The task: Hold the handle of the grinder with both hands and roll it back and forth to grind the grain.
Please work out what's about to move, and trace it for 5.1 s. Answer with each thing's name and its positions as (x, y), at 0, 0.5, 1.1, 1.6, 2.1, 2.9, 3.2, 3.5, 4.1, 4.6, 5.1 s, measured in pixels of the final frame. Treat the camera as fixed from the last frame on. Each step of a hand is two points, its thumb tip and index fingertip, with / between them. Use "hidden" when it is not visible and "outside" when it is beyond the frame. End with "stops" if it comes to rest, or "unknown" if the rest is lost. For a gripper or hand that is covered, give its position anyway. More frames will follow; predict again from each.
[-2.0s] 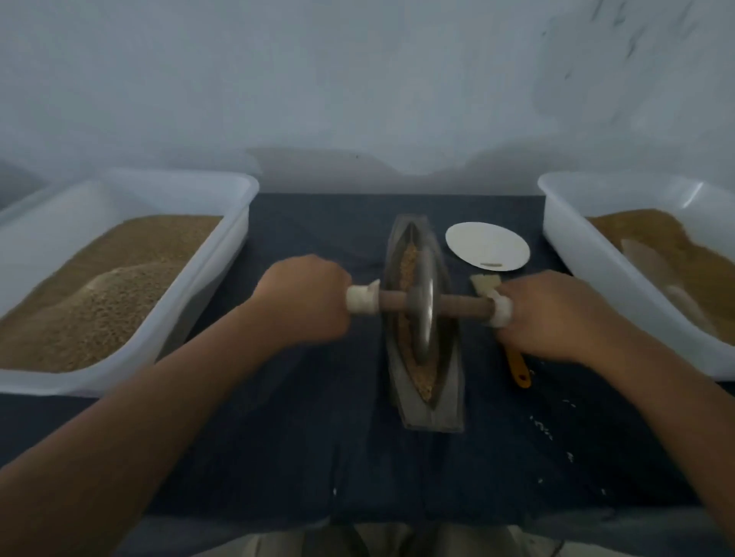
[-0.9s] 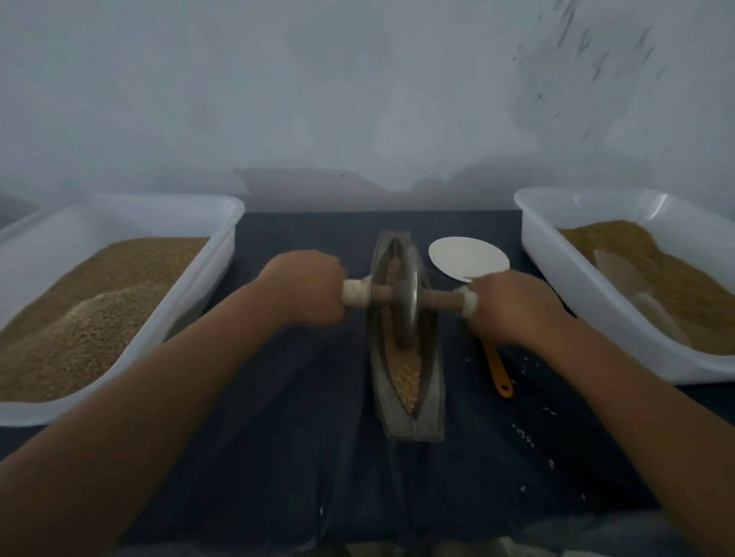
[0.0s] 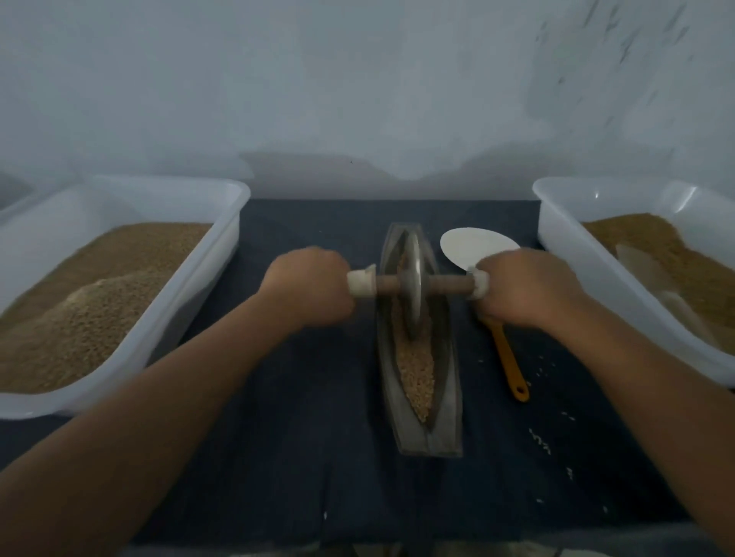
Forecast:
metal grinding wheel with wooden handles: (413, 284) (419, 318) (422, 325) (420, 321) (416, 286) (414, 328) (420, 263) (418, 328) (423, 332) (417, 304) (415, 268)
left hand: (348, 299)/(327, 297) (339, 338)/(318, 336) (336, 339)/(315, 335) (337, 338)/(318, 333) (347, 298)/(332, 298) (332, 351)/(315, 351) (362, 267)/(345, 264) (334, 344)/(316, 341) (332, 349)/(316, 343) (337, 325)/(327, 322) (349, 281)/(335, 279)
right hand: (475, 294)/(490, 299) (485, 333)/(504, 333) (487, 347)/(504, 344) (486, 339)/(498, 338) (475, 289)/(493, 303) (492, 348)/(509, 343) (472, 281)/(483, 284) (492, 341)/(512, 345) (497, 349)/(478, 340) (482, 322)/(497, 325) (468, 266)/(485, 282)

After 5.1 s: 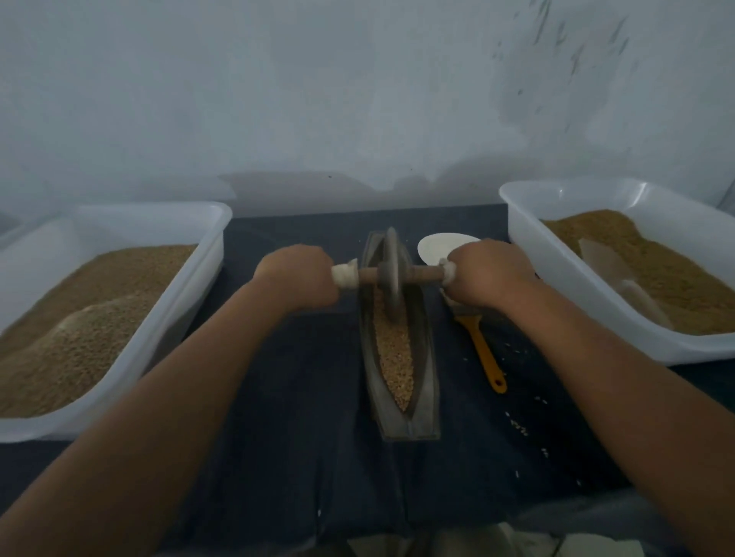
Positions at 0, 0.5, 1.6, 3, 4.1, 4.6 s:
metal grinding wheel with wooden handles: (393, 274) (389, 263) (384, 270) (384, 255) (388, 292) (393, 329)
left hand: (331, 291)/(318, 290) (339, 276)/(318, 278) (334, 287)/(318, 287) (343, 271)/(321, 270) (327, 310)/(313, 309) (315, 355)/(302, 353)
right hand: (442, 269)/(459, 283) (439, 263)/(455, 271) (442, 270)/(454, 277) (435, 265)/(450, 266) (437, 292)/(457, 298) (460, 338)/(472, 337)

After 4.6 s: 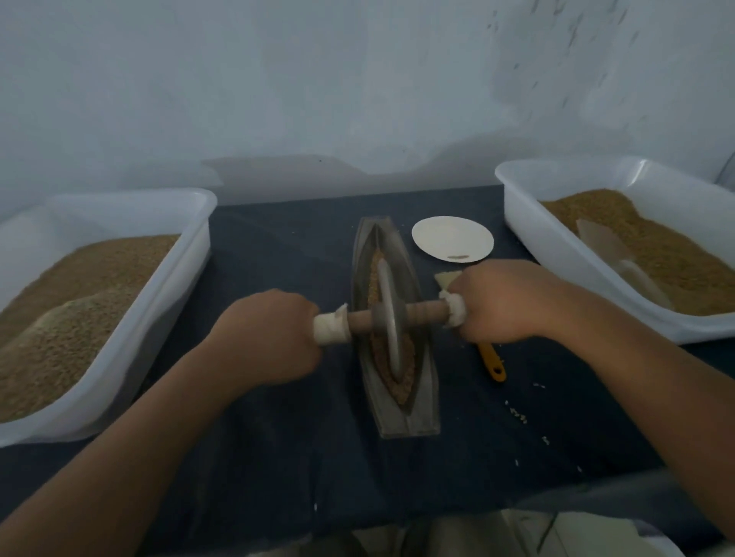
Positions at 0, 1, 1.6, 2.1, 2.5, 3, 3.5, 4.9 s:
metal grinding wheel with wooden handles: (389, 317) (383, 271) (377, 264) (379, 253) (395, 294) (398, 324) (393, 306) (390, 288)
left hand: (309, 346)/(295, 344) (321, 291)/(309, 291) (320, 290)/(309, 291) (322, 277)/(313, 272) (318, 309)/(307, 306) (310, 349)/(296, 345) (317, 333)/(301, 330) (320, 306)/(304, 309)
right hand: (458, 324)/(471, 323) (435, 259)/(451, 276) (434, 258)/(447, 261) (429, 251)/(445, 254) (445, 308)/(462, 312) (457, 332)/(477, 329) (448, 303)/(465, 302) (443, 285)/(459, 287)

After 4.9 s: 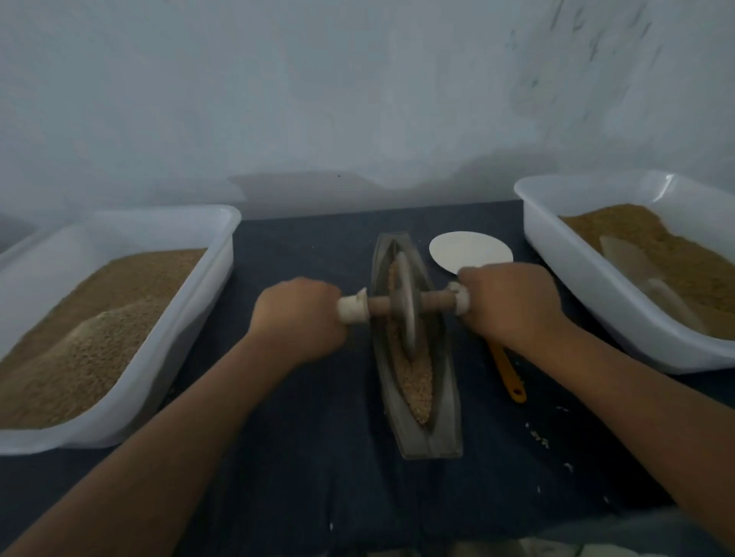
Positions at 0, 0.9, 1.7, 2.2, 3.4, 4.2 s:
metal grinding wheel with wooden handles: (407, 303) (400, 300) (403, 311) (416, 328) (407, 313) (394, 322)
left hand: (337, 320)/(322, 323) (331, 321)/(319, 323) (333, 335)/(318, 337) (330, 349)/(316, 346) (335, 335)/(318, 334) (346, 339)/(327, 348)
right hand: (461, 301)/(477, 304) (458, 288)/(475, 296) (455, 305)/(474, 308) (469, 328)/(493, 333) (453, 309)/(474, 313) (451, 300)/(443, 256)

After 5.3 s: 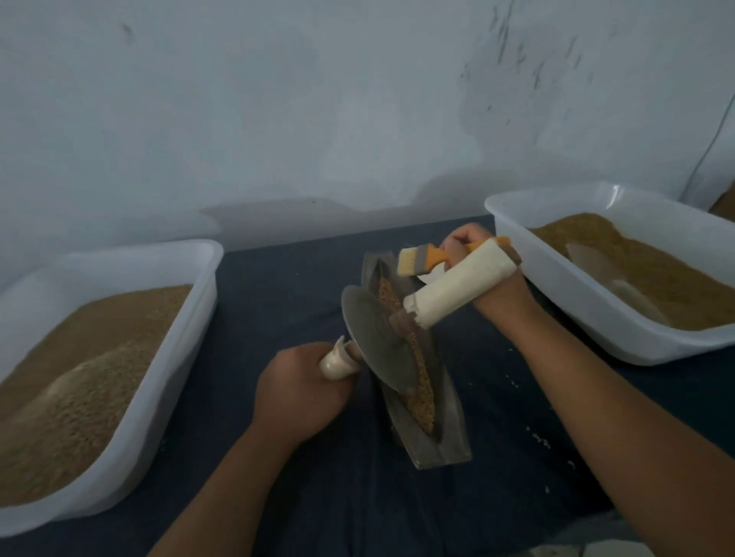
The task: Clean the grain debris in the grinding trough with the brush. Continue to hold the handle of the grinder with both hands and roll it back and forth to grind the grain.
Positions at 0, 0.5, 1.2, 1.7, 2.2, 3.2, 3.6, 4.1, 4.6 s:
metal grinding wheel with wooden handles: (380, 339) (376, 334) (349, 302) (354, 307) (361, 310) (364, 313) (367, 315) (392, 333) (405, 346)
brush with orange handle: (446, 255) (450, 261) (460, 275) (433, 324) (431, 353) (483, 357) (506, 331) (525, 352) (525, 352)
left hand: (355, 365)/(340, 375) (351, 365)/(341, 370) (341, 344)/(332, 353) (342, 349)/(329, 353) (347, 350)/(335, 352) (348, 353)/(335, 354) (345, 349)/(334, 354) (349, 352)/(331, 374) (352, 365)/(333, 370)

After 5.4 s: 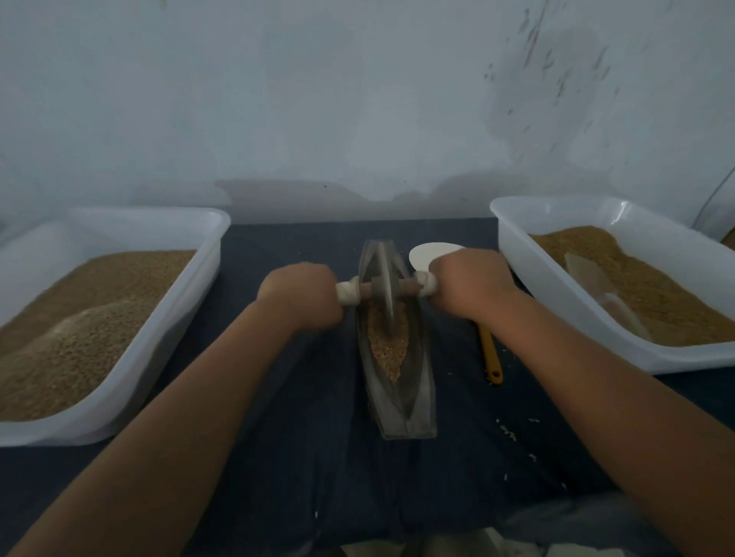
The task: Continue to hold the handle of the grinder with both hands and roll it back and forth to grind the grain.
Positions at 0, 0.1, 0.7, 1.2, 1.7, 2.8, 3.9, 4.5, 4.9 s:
metal grinding wheel with wooden handles: (386, 288) (395, 312) (396, 308) (385, 282) (386, 273) (386, 278) (390, 306) (388, 295) (384, 327)
left hand: (336, 306)/(322, 305) (332, 326)/(319, 325) (331, 323)/(318, 319) (335, 296)/(322, 296) (340, 287)/(323, 285) (336, 292)/(319, 292) (330, 320)/(314, 319) (331, 307)/(316, 306) (318, 352)/(303, 354)
right hand: (433, 286)/(447, 290) (440, 319)/(459, 320) (443, 311)/(465, 318) (437, 280)/(451, 287) (433, 269)/(449, 279) (435, 277)/(450, 288) (439, 307)/(459, 314) (439, 294)/(455, 301) (450, 325)/(471, 328)

